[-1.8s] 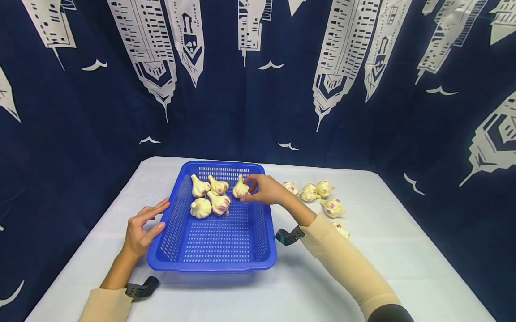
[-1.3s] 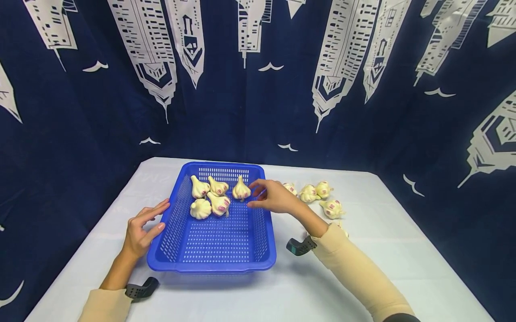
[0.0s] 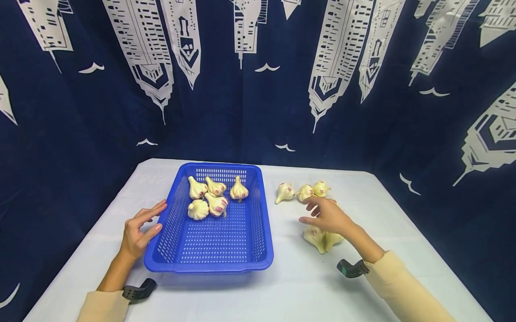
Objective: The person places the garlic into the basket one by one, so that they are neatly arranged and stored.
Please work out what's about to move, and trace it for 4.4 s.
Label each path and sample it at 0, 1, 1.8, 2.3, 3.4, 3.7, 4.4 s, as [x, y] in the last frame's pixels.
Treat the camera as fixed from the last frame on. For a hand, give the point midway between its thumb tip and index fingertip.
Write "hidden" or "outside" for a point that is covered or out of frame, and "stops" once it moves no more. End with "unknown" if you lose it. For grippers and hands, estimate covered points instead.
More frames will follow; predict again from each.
white garlic bulb: [313, 236] [312, 235] [308, 227] [304, 215] [292, 200] [288, 196] [279, 190]
right hand: [307, 212] [313, 227] [310, 226] [307, 214] [293, 201] [289, 197] [284, 190]

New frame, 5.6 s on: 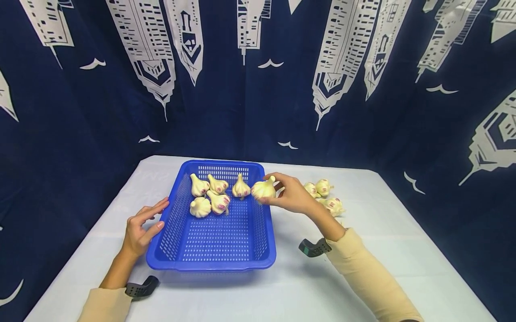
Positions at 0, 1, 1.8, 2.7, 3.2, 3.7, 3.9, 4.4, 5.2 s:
white garlic bulb: [263, 191] [240, 191] [239, 200] [239, 203] [239, 205] [239, 205] [239, 205] [243, 204] [243, 204]
right hand: [268, 191] [247, 194] [245, 200] [246, 200] [247, 204] [246, 204] [245, 202] [245, 193] [268, 185]

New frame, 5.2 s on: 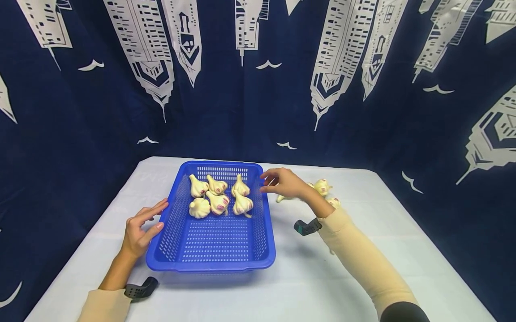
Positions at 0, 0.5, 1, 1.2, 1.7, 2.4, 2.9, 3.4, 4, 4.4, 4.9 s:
white garlic bulb: [283, 197] [283, 197] [283, 197] [283, 197] [284, 189] [283, 189] [283, 189] [280, 177] [276, 168] [266, 168] [253, 171]
right hand: [267, 185] [281, 184] [295, 182] [295, 184] [288, 189] [292, 188] [292, 187] [286, 178] [280, 171] [270, 169] [258, 173]

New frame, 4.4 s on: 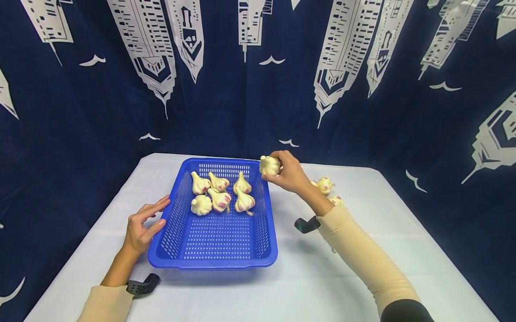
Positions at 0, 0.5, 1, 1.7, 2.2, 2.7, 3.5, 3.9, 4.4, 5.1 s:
white garlic bulb: [270, 166] [258, 169] [245, 176] [231, 180] [213, 191] [203, 215] [199, 216] [197, 217] stops
right hand: [272, 167] [261, 170] [248, 178] [233, 183] [217, 194] [208, 217] [207, 220] [203, 217] stops

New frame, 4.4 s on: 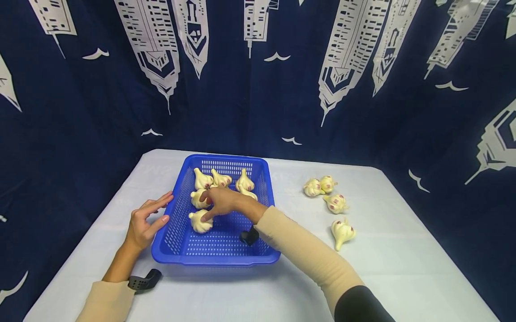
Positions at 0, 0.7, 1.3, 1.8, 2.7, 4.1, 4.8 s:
right hand: [207, 211] [207, 213] [208, 211] [228, 191] [289, 198] [345, 226] [346, 230]

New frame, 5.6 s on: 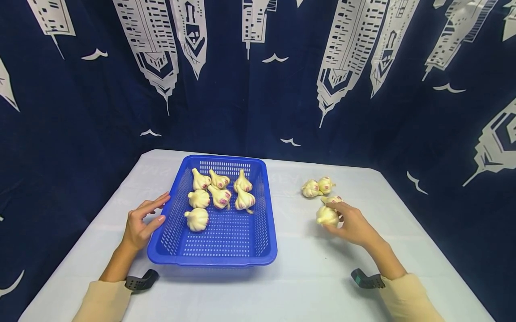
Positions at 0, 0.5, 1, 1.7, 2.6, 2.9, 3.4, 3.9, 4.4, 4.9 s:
white garlic bulb: [327, 216] [318, 207] [303, 198] [277, 187] [235, 193] [225, 201] [221, 210] [217, 215] [216, 210] [216, 209]
right hand: [331, 216] [321, 206] [307, 196] [282, 184] [241, 192] [231, 199] [226, 207] [224, 214] [221, 206] [223, 202]

